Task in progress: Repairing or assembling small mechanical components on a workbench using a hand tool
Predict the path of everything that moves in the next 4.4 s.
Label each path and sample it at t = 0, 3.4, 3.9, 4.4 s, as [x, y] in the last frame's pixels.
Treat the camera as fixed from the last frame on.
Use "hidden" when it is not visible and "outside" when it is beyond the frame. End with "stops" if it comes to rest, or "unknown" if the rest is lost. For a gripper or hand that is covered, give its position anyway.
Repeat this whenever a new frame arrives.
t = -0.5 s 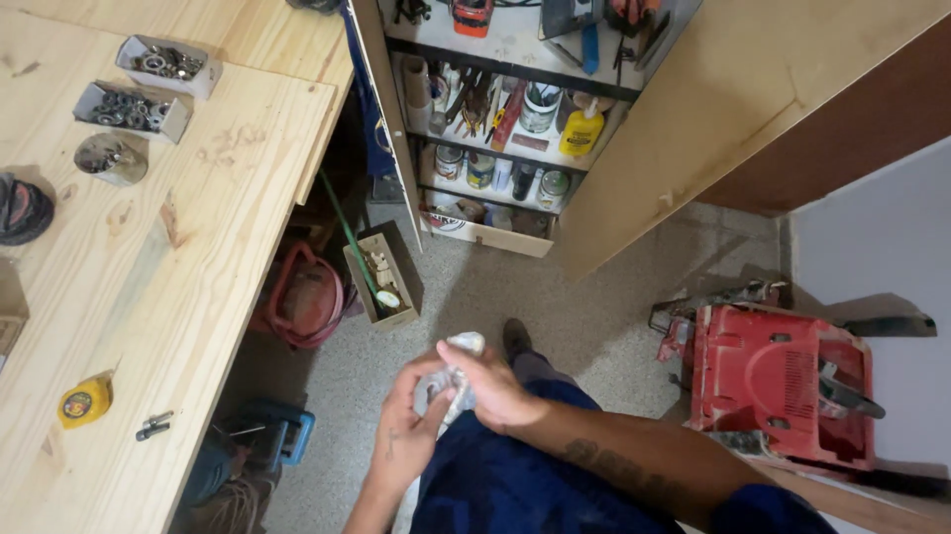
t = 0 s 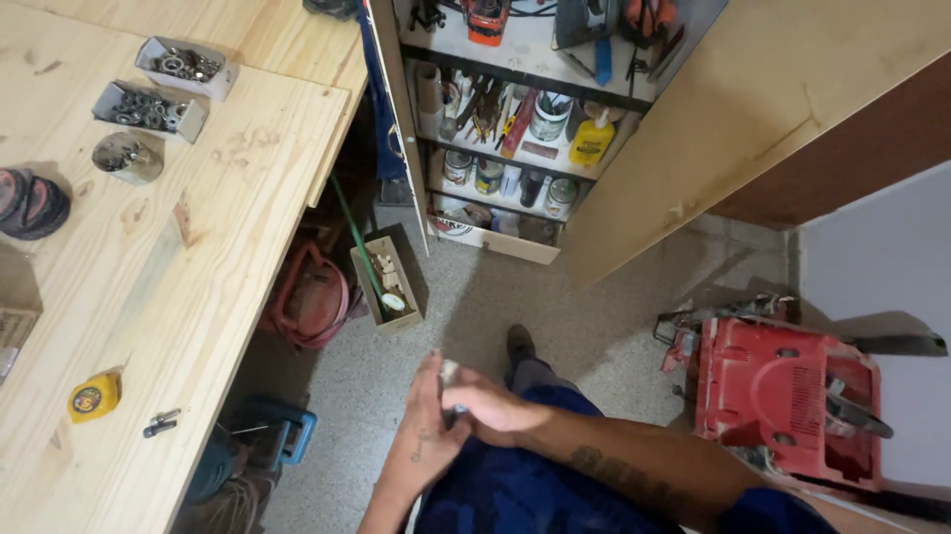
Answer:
small clear plastic bag: [449, 393] hidden hidden outside

